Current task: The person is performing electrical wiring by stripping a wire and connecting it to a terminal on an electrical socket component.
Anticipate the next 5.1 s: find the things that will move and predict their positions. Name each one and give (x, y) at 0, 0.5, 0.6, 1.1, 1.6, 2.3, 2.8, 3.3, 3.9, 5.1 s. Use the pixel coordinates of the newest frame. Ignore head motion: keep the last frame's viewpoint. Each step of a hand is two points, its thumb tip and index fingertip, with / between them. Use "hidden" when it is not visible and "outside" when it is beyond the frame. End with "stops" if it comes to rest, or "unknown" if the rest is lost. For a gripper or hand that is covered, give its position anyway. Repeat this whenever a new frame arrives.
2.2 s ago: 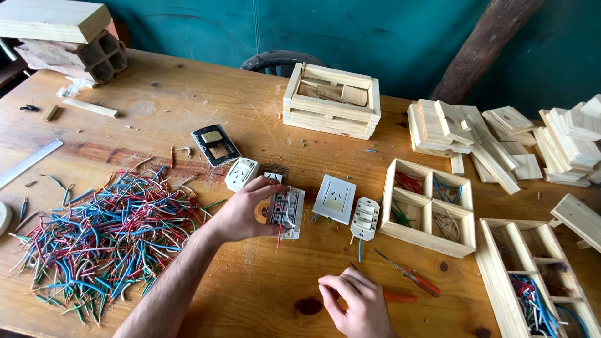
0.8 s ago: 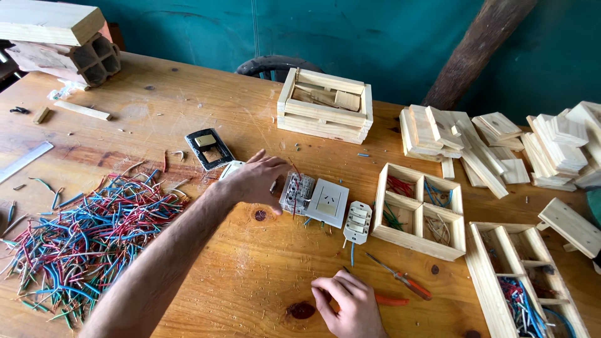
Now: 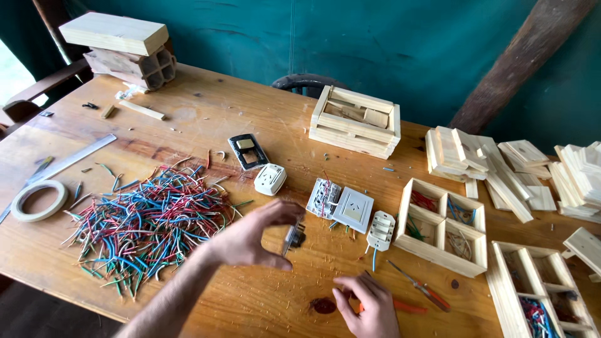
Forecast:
black socket with translucent plate: (294, 237) (322, 281) (325, 283) (326, 287) (328, 290) (323, 287) (321, 284) (314, 284) (285, 264) (260, 267)
left hand: (290, 274)/(301, 216) (328, 311)/(332, 263) (330, 313)/(334, 262) (324, 299)/(326, 276) (320, 312)/(327, 275) (319, 300)/(325, 279) (318, 300)/(315, 277) (310, 295)/(316, 280) (285, 269)/(286, 252) (214, 287)/(214, 286)
right hand: (335, 290)/(335, 286) (334, 302)/(341, 275) (335, 302)/(343, 274) (333, 304)/(340, 276) (341, 296)/(340, 283) (324, 306)/(338, 282) (324, 303)/(336, 288) (322, 304)/(334, 280) (331, 291)/(334, 293) (264, 281)/(268, 281)

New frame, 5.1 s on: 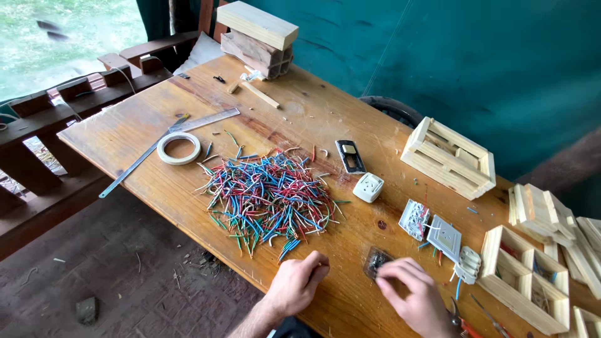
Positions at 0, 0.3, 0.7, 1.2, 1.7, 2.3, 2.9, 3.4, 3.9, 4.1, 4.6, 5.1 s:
green wire piece: hidden hidden hidden hidden hidden (315, 229) (322, 226) (327, 219) (351, 208) (353, 213) (331, 258) (337, 261)
left hand: (327, 268)/(324, 267) (336, 287)/(318, 295) (337, 293)/(319, 297) (333, 291)/(316, 298) (331, 283)/(313, 295) (327, 279)/(309, 293) (328, 278)/(308, 294) (329, 279)/(309, 294) (326, 277)/(316, 282) (324, 274)/(319, 268) (315, 260)/(315, 259) (312, 262)/(313, 268)
right hand: (382, 277)/(382, 278) (318, 250)/(318, 246) (294, 248)/(294, 246) (311, 248)/(309, 243) (330, 248)/(331, 245) (323, 223)/(317, 219) (325, 213)/(320, 211) (331, 218)/(330, 214) (354, 201)/(355, 197) (359, 206)/(360, 199) (340, 253)/(342, 250) (355, 256)/(355, 255)

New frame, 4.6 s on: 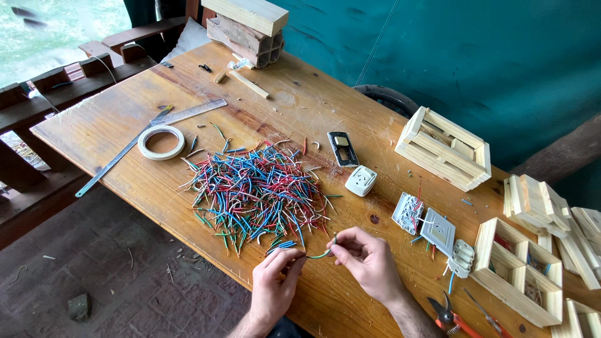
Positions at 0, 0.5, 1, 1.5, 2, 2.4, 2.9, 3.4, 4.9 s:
green wire piece: (321, 255) (328, 258) (327, 263) (364, 290) (381, 305) (397, 319) hidden hidden (406, 306)
left hand: (304, 258)/(304, 256) (302, 260)/(303, 266) (298, 258)/(301, 268) (378, 304)/(367, 276) (398, 328)/(392, 317) (391, 308)/(389, 318) (407, 337)/outside outside (410, 310)/(405, 312)
right hand: (330, 250)/(333, 247) (345, 253)/(346, 252) (344, 263)/(346, 264) (360, 293)/(363, 287) (395, 324)/(396, 328) (400, 328)/(407, 337) (399, 337)/outside outside outside/(455, 315)

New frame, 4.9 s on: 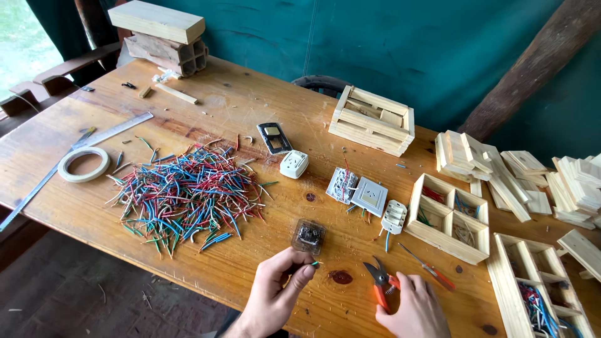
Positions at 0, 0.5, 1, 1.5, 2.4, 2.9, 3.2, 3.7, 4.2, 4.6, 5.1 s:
green wire piece: (311, 266) (300, 263) (294, 265) (283, 265) (229, 240) (233, 238) (250, 243) (260, 244) (267, 245) (273, 245) (278, 248)
orange-handled pruning shears: (383, 283) (350, 288) (329, 288) (324, 289) (272, 257) (286, 261) (298, 262) (301, 268) (304, 270) (305, 272) (307, 277)
left hand: (312, 268)/(313, 272) (299, 262)/(301, 271) (293, 266)/(292, 273) (284, 267)/(284, 273) (226, 242)/(231, 244) (230, 243)/(240, 236) (247, 247)/(252, 242) (257, 249)/(261, 251) (266, 250)/(267, 256) (272, 249)/(270, 259) (278, 255)/(277, 258)
right hand: (376, 307)/(398, 272) (358, 305)/(347, 270) (330, 305)/(321, 278) (327, 308)/(318, 285) (269, 270)/(265, 256) (281, 271)/(276, 262) (290, 270)/(298, 267) (298, 282)/(299, 271) (303, 287)/(301, 275) (300, 287)/(306, 283) (306, 293)/(308, 285)

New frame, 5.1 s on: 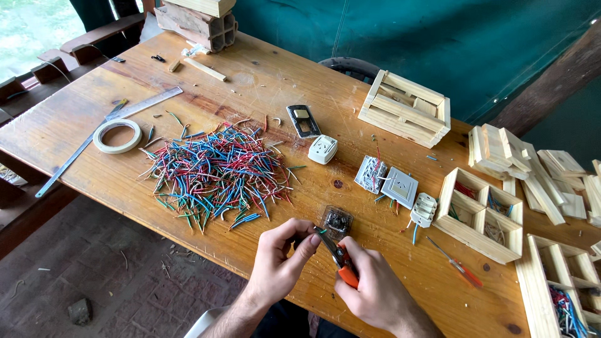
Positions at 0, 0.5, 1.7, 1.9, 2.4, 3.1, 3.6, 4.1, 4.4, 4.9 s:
green wire piece: (317, 231) (316, 235) (315, 268) (319, 261) (326, 247) (322, 247) (319, 248) (330, 249) (318, 287) (334, 254)
orange-handled pruning shears: (342, 261) (346, 257) (346, 261) (348, 263) (352, 265) (338, 271) (343, 273) (348, 280) (355, 288) (353, 284)
left hand: (318, 237)/(316, 241) (325, 238)/(318, 232) (328, 243)/(323, 242) (328, 242)/(327, 243) (326, 255)/(316, 236) (322, 243)/(324, 239) (329, 251)/(326, 245) (333, 250)/(333, 247) (334, 266)/(330, 271) (333, 257)/(335, 251)
right hand: (340, 277)/(343, 269) (344, 276)/(352, 269) (346, 279)/(350, 271) (349, 282)/(350, 272) (350, 281)/(358, 276) (335, 289)/(341, 285) (337, 290)/(341, 283) (344, 296)/(350, 277) (350, 299)/(351, 289) (349, 300)/(355, 286)

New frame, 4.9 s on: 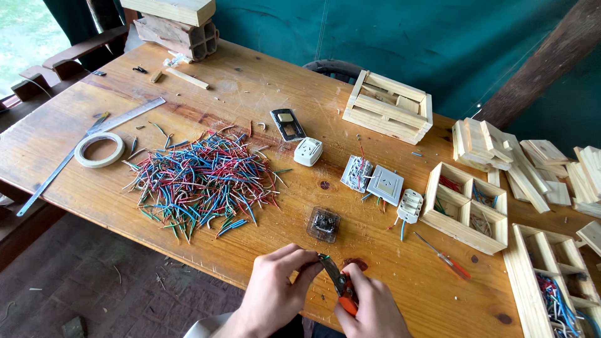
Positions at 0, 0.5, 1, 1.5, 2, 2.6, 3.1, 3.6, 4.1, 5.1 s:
green wire piece: (319, 258) (301, 283) (318, 258) (295, 275) (319, 263) (299, 298) (301, 301) (301, 297) (301, 293) (305, 246)
orange-handled pruning shears: (343, 286) (348, 292) (337, 293) (338, 300) (340, 295) (342, 302) (346, 301) (342, 296) (340, 293) (402, 269)
left hand: (319, 261)/(321, 255) (312, 270)/(310, 279) (308, 263)/(311, 267) (321, 271)/(315, 277) (324, 267)/(316, 265) (320, 274)/(319, 281) (323, 270)/(320, 278) (319, 266)/(320, 273) (319, 262)/(319, 269) (311, 232)/(315, 231)
right hand: (340, 303)/(345, 288) (340, 303)/(347, 300) (330, 307)/(339, 301) (327, 313)/(335, 306) (332, 308)/(338, 299) (335, 313)/(339, 302) (332, 313)/(341, 312) (329, 316)/(330, 306) (325, 314)/(320, 289) (397, 287)/(410, 249)

